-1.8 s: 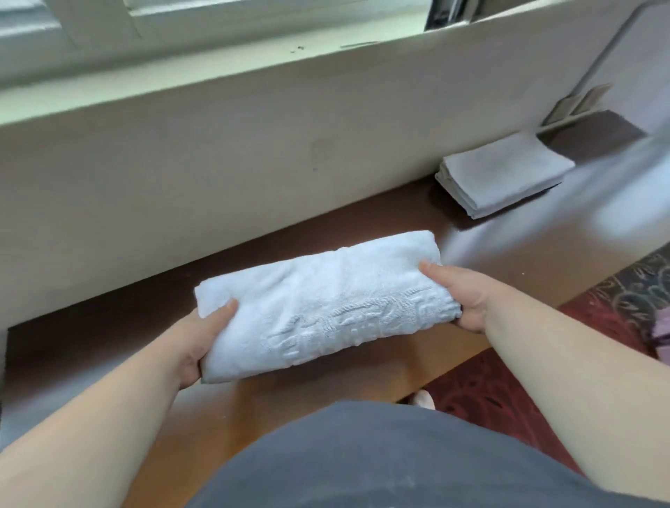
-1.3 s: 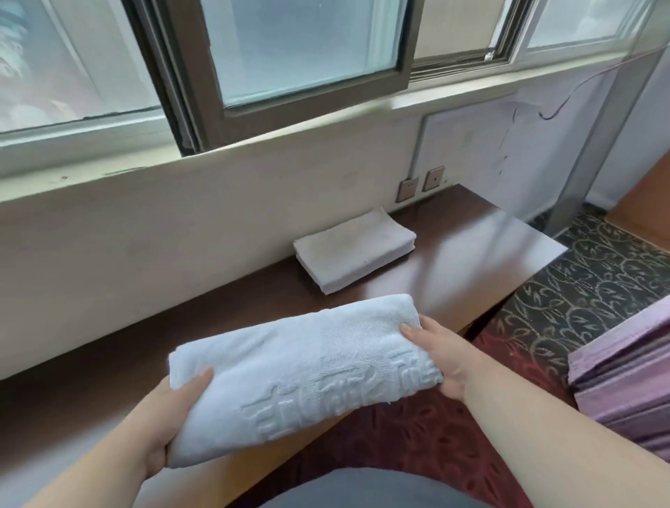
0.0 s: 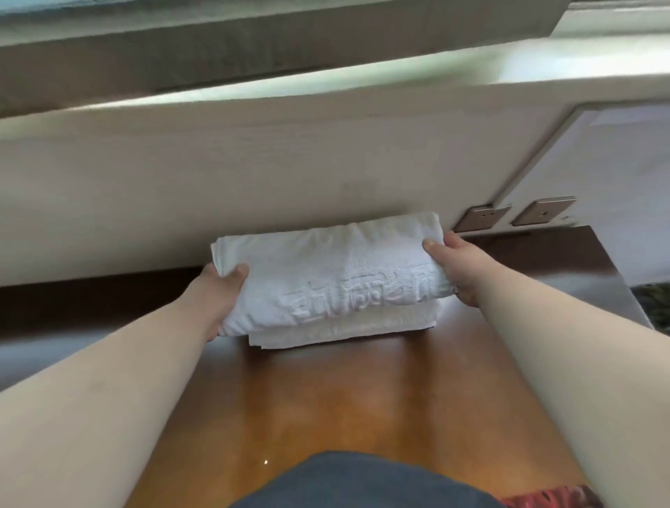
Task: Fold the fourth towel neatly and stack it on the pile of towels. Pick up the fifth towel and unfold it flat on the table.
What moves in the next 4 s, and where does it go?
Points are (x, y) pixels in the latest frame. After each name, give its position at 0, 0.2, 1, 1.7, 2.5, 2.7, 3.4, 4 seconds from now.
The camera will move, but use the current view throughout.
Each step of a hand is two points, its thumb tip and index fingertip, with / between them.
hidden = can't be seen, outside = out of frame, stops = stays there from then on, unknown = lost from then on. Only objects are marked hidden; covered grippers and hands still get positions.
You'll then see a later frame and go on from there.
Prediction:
white towel with embossed lettering: (335, 272) (334, 285) (339, 281) (335, 276) (340, 285) (342, 285) (340, 296) hidden
left hand: (241, 259)/(225, 262) (247, 276)/(229, 275) (330, 290)/(304, 245) (267, 343)/(293, 291) (330, 312)/(322, 264) (331, 315)/(323, 263) outside/(93, 485) unknown
right hand: (423, 244)/(420, 238) (419, 256)/(420, 246) (358, 277)/(372, 239) (411, 312)/(397, 263) (373, 294)/(376, 260) (373, 295)/(376, 257) (361, 285)/(368, 250) unknown

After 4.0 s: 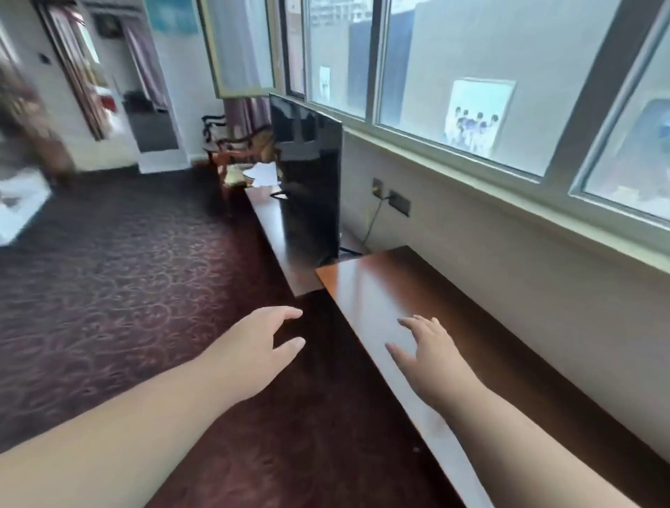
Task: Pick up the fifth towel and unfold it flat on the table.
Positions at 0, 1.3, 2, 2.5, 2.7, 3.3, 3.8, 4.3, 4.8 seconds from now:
white towel with frayed edges: (262, 174) (262, 174) (262, 174) (262, 174) (262, 174) (262, 174) (262, 174) (279, 180) (269, 155)
left hand: (301, 338)/(300, 308) (153, 122)/(147, 117) (198, 127)/(196, 123) (216, 136)/(217, 134) (223, 142)/(226, 140) (254, 154)/(260, 154) (274, 169)/(280, 170) (296, 174)/(299, 175) (280, 154)/(280, 154)
right hand: (389, 341)/(400, 317) (174, 124)/(183, 119) (218, 131)/(227, 131) (231, 147)/(240, 149) (238, 151)/(248, 155) (268, 161)/(279, 165) (262, 171)/(273, 175) (265, 182)/(268, 183) (280, 159)/(291, 152)

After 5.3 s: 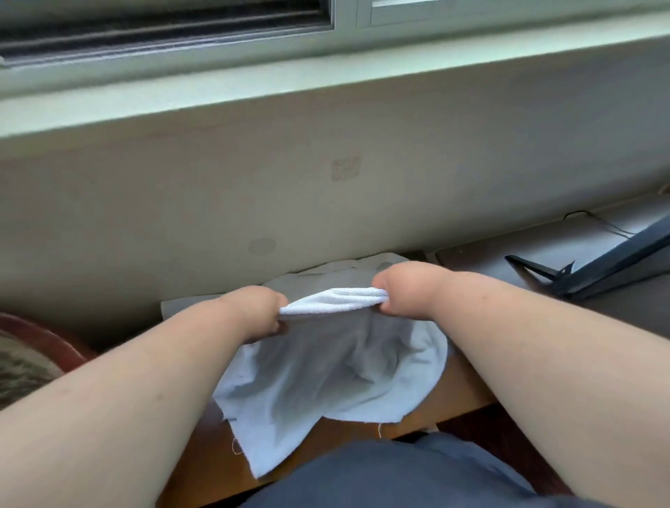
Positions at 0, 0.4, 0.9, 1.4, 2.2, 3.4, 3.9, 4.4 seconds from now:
white towel with frayed edges: (330, 356) (359, 313) (522, 317) outside outside outside outside outside
left hand: (285, 323)/(279, 323) (321, 224)/(330, 229) (496, 146)/(465, 153) unknown
right hand: (377, 301)/(387, 302) (447, 219)/(451, 229) outside unknown

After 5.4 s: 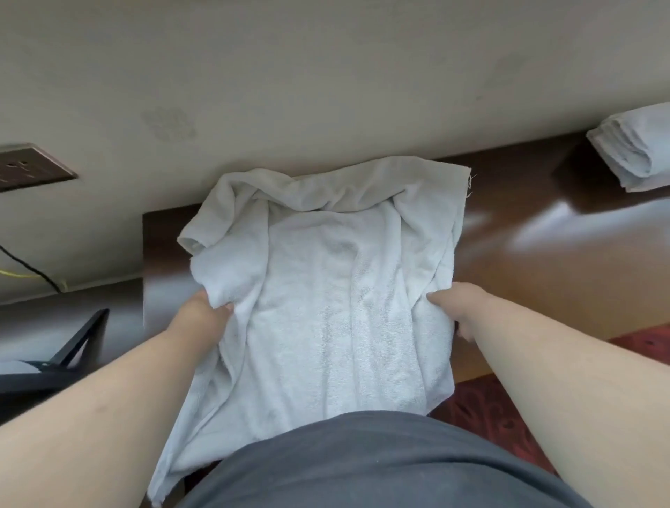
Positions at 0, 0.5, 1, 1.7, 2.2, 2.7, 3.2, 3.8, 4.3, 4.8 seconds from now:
white towel with frayed edges: (319, 309) (321, 307) (335, 286) (394, 286) (501, 281) (477, 274) (465, 280) (441, 287) (443, 272) (442, 275)
left hand: (231, 302)/(222, 301) (235, 212)/(198, 210) (267, 190)/(264, 189) (380, 131)/(385, 122) (485, 107)/(484, 107) (424, 262)/(413, 236) (369, 326)/(333, 301) (360, 303)/(342, 287) (392, 263)/(387, 264) (347, 207)/(339, 196)
right hand: (427, 295)/(431, 296) (444, 276)/(450, 288) (465, 297)/(462, 302) (545, 256)/(564, 246) outside (585, 229)/(593, 228) (612, 275)/(633, 286) (550, 286)/(548, 257) (541, 192)/(530, 182) (532, 160)/(526, 147)

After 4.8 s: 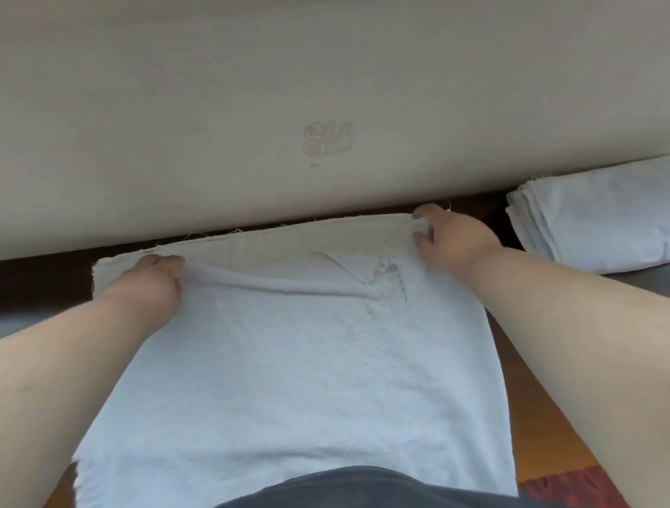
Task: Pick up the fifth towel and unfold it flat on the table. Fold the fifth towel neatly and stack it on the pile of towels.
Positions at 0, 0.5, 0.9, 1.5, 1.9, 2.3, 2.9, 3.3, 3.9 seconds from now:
white towel with frayed edges: (304, 361) (309, 366) (312, 361) (319, 359) (315, 356) (297, 363) stops
left hand: (170, 280)/(174, 259) (159, 282)/(153, 273) (169, 290)/(172, 270) (163, 299)/(156, 296) (152, 278)/(143, 274) (168, 288)/(166, 267) (156, 504)/(184, 424) outside outside
right hand: (419, 233)/(418, 213) (400, 229)/(399, 227) (361, 236)/(365, 237) (369, 233)/(365, 226) (373, 211)/(375, 211) (366, 247)/(373, 255) (381, 497)/(403, 439) outside outside/(483, 462)

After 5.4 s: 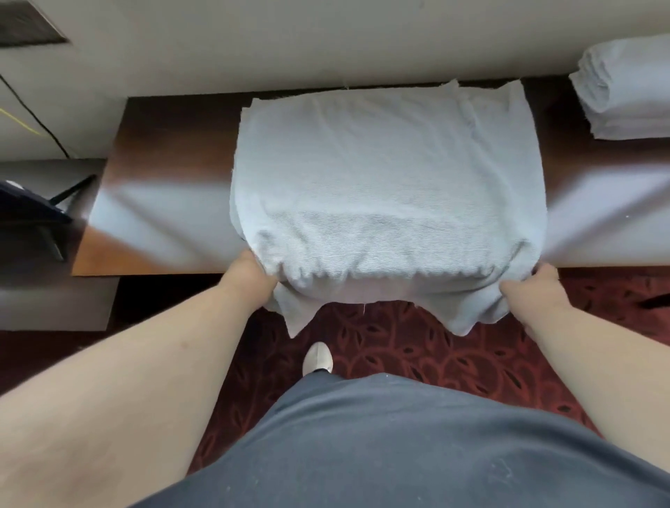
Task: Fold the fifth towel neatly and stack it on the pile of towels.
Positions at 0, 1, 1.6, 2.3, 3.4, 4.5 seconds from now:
white towel with frayed edges: (389, 204) (381, 201) (373, 194) (387, 170) (377, 183) (397, 187)
left hand: (276, 272)/(265, 256) (308, 143)/(308, 132) (335, 201)/(304, 189) (270, 121)/(280, 145) (326, 171)/(337, 149) (300, 115)/(273, 96)
right hand: (506, 283)/(523, 269) (522, 159)/(540, 134) (471, 221)/(482, 224) (590, 146)/(580, 136) (524, 134)/(525, 135) (547, 131)/(547, 142)

